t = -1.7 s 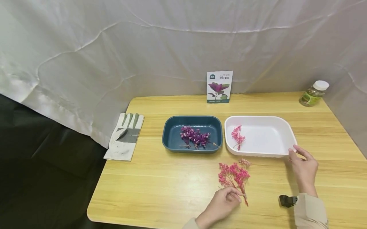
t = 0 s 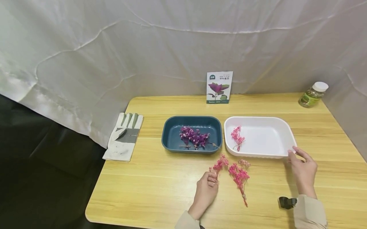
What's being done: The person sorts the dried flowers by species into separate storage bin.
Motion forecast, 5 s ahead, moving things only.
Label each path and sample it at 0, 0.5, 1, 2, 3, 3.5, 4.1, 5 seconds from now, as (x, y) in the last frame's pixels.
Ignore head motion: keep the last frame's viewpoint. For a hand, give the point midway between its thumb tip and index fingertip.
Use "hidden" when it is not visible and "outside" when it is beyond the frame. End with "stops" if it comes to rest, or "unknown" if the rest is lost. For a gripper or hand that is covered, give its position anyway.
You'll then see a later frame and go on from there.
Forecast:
small pink dried flower sprig: (221, 165) (221, 163) (226, 156) (238, 135) (237, 130) (240, 135) stops
left hand: (218, 180) (220, 179) (224, 173) (235, 149) (238, 139) (237, 143) (235, 155) (242, 190)

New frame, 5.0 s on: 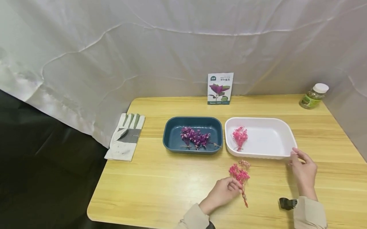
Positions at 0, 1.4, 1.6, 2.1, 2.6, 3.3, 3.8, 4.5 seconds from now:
large pink dried flower sprig: (241, 176) (242, 174) (242, 174) (248, 172) (249, 157) (247, 139) (246, 130) (258, 137)
left hand: (242, 190) (239, 189) (238, 187) (242, 185) (243, 172) (247, 153) (248, 144) (246, 145)

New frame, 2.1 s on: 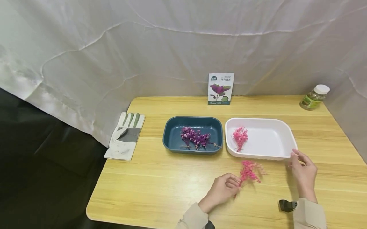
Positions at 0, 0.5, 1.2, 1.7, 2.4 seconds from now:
large pink dried flower sprig: (248, 172) (249, 158) (247, 140) (247, 131) (258, 138)
left hand: (241, 186) (242, 172) (247, 154) (248, 145) (246, 146)

